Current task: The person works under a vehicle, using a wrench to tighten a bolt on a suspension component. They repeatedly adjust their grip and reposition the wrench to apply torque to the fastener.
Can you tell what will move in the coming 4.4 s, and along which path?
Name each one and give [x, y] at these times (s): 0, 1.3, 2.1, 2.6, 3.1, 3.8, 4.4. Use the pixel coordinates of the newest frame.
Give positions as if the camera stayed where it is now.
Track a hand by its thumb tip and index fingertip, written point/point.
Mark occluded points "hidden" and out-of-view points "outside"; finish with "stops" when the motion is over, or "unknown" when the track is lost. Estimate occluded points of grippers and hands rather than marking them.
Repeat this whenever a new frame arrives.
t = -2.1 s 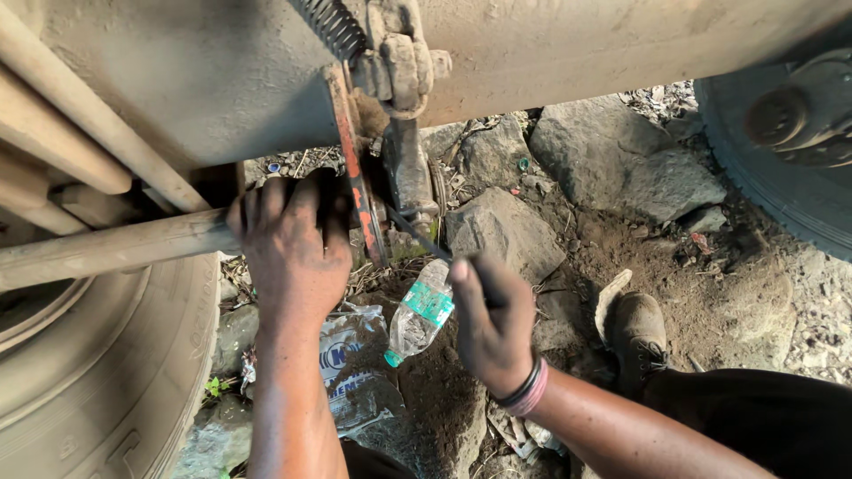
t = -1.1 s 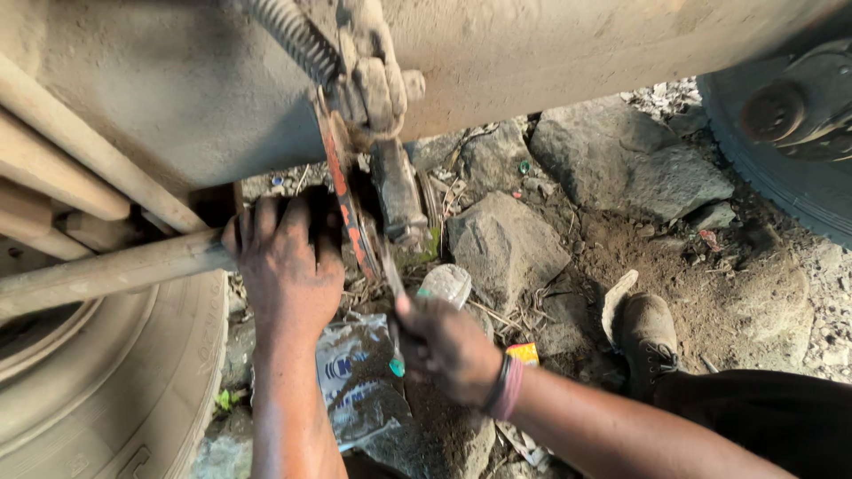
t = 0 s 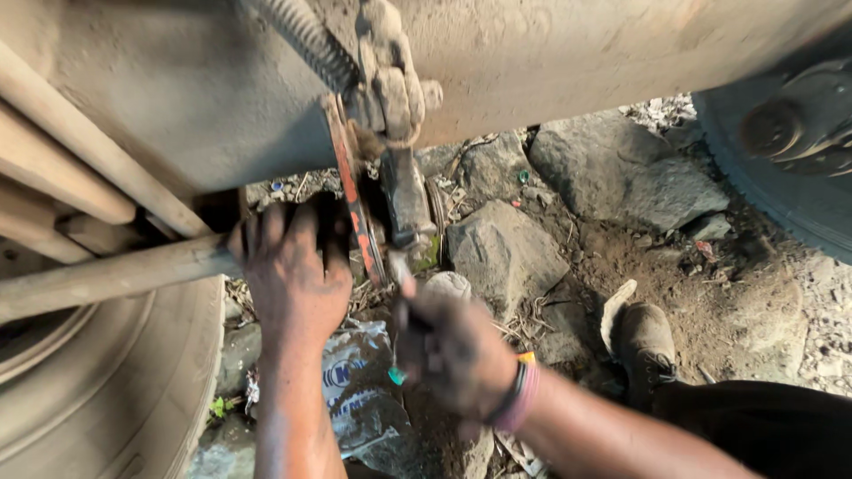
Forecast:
thin metal hand tool: [403, 278] [400, 270] [402, 285] [454, 266] [391, 245] [385, 222] [373, 243]
right hand: [407, 291]/[401, 322] [413, 281]/[406, 308] [411, 298]/[404, 322] [477, 286]/[481, 284] [401, 251]/[414, 265] [388, 238]/[413, 247] [373, 272]/[402, 271]

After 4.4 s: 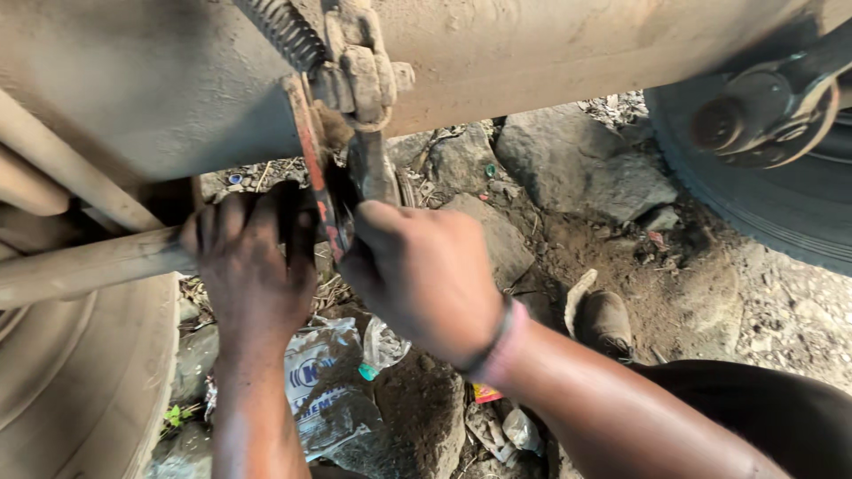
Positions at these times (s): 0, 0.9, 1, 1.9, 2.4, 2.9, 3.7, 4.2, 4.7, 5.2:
thin metal hand tool: [349, 216] [358, 193] [362, 201] [346, 213] [349, 213] [349, 211] [355, 195] [348, 188] [346, 183] [357, 193]
left hand: [305, 219]/[287, 202] [307, 221]/[284, 206] [304, 223]/[283, 205] [300, 223]/[279, 203] [295, 235]/[274, 202] [296, 238]/[278, 197] [302, 223]/[282, 205] [300, 212]/[289, 195] [301, 212]/[291, 193] [298, 229]/[282, 204]
right hand: [349, 246]/[380, 244] [369, 215]/[375, 201] [374, 232]/[380, 221] [367, 239]/[376, 234] [366, 240]/[378, 241] [355, 238]/[378, 246] [361, 219]/[376, 222] [358, 203]/[377, 211] [361, 196]/[374, 199] [372, 211]/[387, 214]

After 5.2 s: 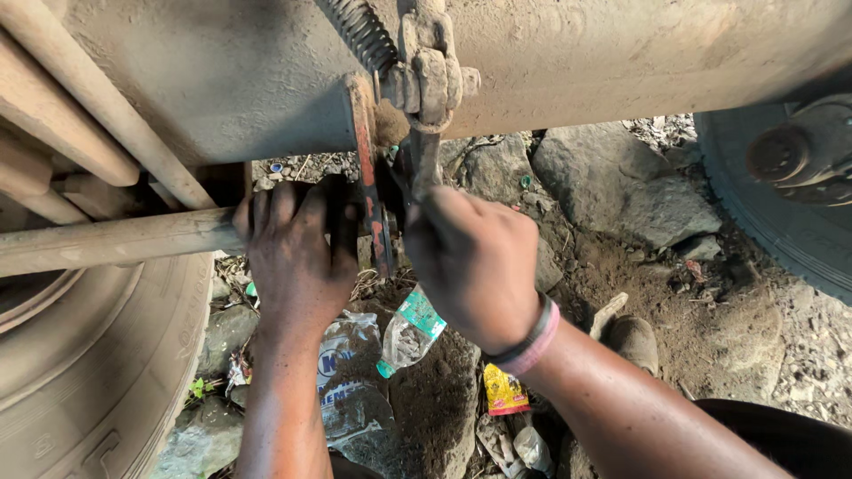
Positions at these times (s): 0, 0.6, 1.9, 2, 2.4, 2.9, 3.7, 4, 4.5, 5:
thin metal hand tool: [405, 194] [395, 235] [397, 199] [406, 206] [395, 202] hidden hidden hidden hidden hidden
left hand: [338, 223]/[325, 198] [342, 225]/[327, 192] [338, 211]/[330, 196] [338, 213]/[328, 196] [339, 214]/[322, 199] [346, 224]/[318, 205] [338, 213]/[314, 208] [335, 210]/[318, 212] [346, 208]/[326, 208] [341, 221]/[321, 204]
right hand: [417, 213]/[431, 218] [403, 261]/[428, 259] [404, 223]/[423, 228] [412, 224]/[432, 230] [401, 218]/[418, 229] [402, 232]/[417, 233] [394, 201]/[412, 210] [388, 194]/[407, 196] [391, 184]/[404, 186] [404, 145]/[427, 166]

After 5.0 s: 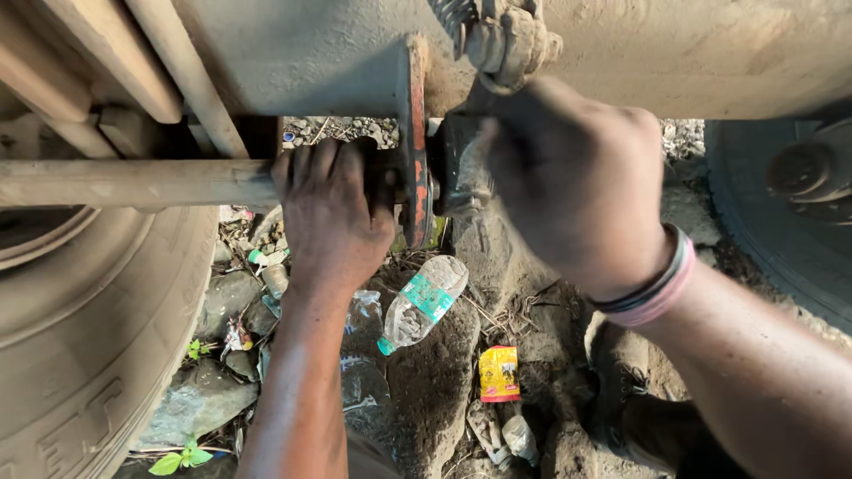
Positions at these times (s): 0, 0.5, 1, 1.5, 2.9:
thin metal hand tool: hidden hidden hidden [444, 260] [445, 236]
right hand: [482, 105]/[500, 129] [437, 154]/[455, 173] [475, 283]/[484, 294] [437, 293]/[427, 278] [455, 224]/[446, 244]

